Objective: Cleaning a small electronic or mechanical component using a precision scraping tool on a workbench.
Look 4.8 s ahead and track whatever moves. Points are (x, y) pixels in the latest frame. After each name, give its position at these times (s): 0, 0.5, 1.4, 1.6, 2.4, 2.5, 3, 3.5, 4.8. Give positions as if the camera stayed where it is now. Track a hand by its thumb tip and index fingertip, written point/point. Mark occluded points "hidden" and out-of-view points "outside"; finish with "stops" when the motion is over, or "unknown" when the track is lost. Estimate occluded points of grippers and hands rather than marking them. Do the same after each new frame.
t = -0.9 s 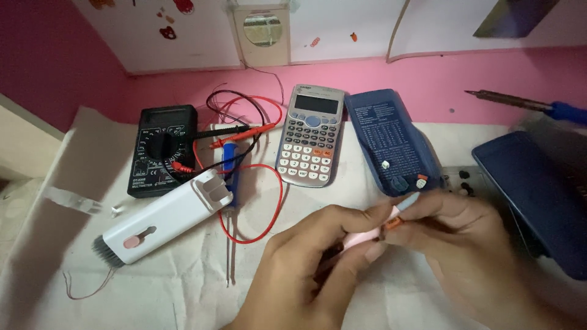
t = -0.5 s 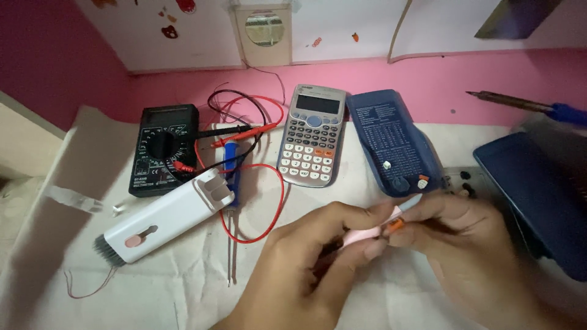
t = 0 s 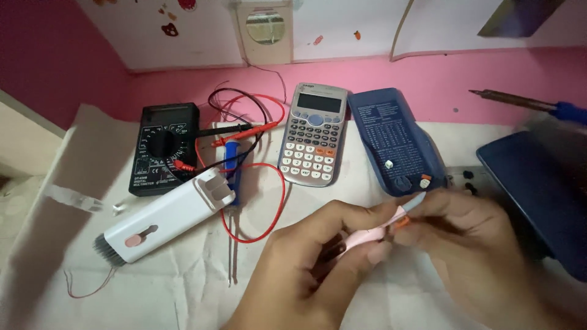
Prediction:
pink cleaning pen with grey tip: (371, 234) (369, 233) (377, 238) (371, 233) (388, 253) (387, 250) (387, 249) (377, 236) (378, 238)
left hand: (384, 248)/(394, 220) (382, 246)/(392, 218) (386, 249)/(397, 222) (383, 249)/(394, 221) (399, 269)/(405, 241) (402, 265)/(401, 242) (400, 264)/(401, 244) (391, 254)/(400, 223) (392, 256)/(391, 222)
right hand: (398, 231)/(397, 217) (401, 232)/(398, 215) (397, 250)/(415, 233) (397, 240)/(424, 231) (402, 251)/(411, 235) (402, 252)/(411, 233) (400, 246)/(413, 224) (407, 237)/(413, 223) (404, 227)/(393, 204)

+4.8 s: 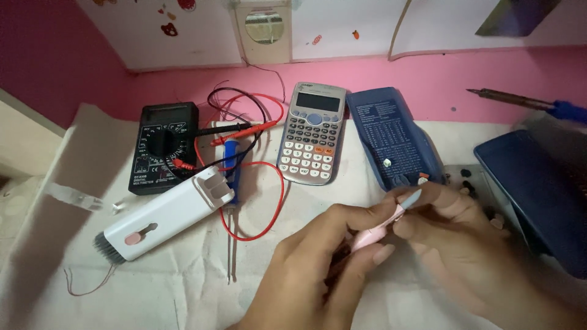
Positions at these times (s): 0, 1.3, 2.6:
left hand: (388, 251)/(388, 217) (390, 253)/(390, 234) (385, 253)/(387, 231)
right hand: (402, 223)/(391, 201) (401, 235)/(410, 192) (397, 232)/(405, 194)

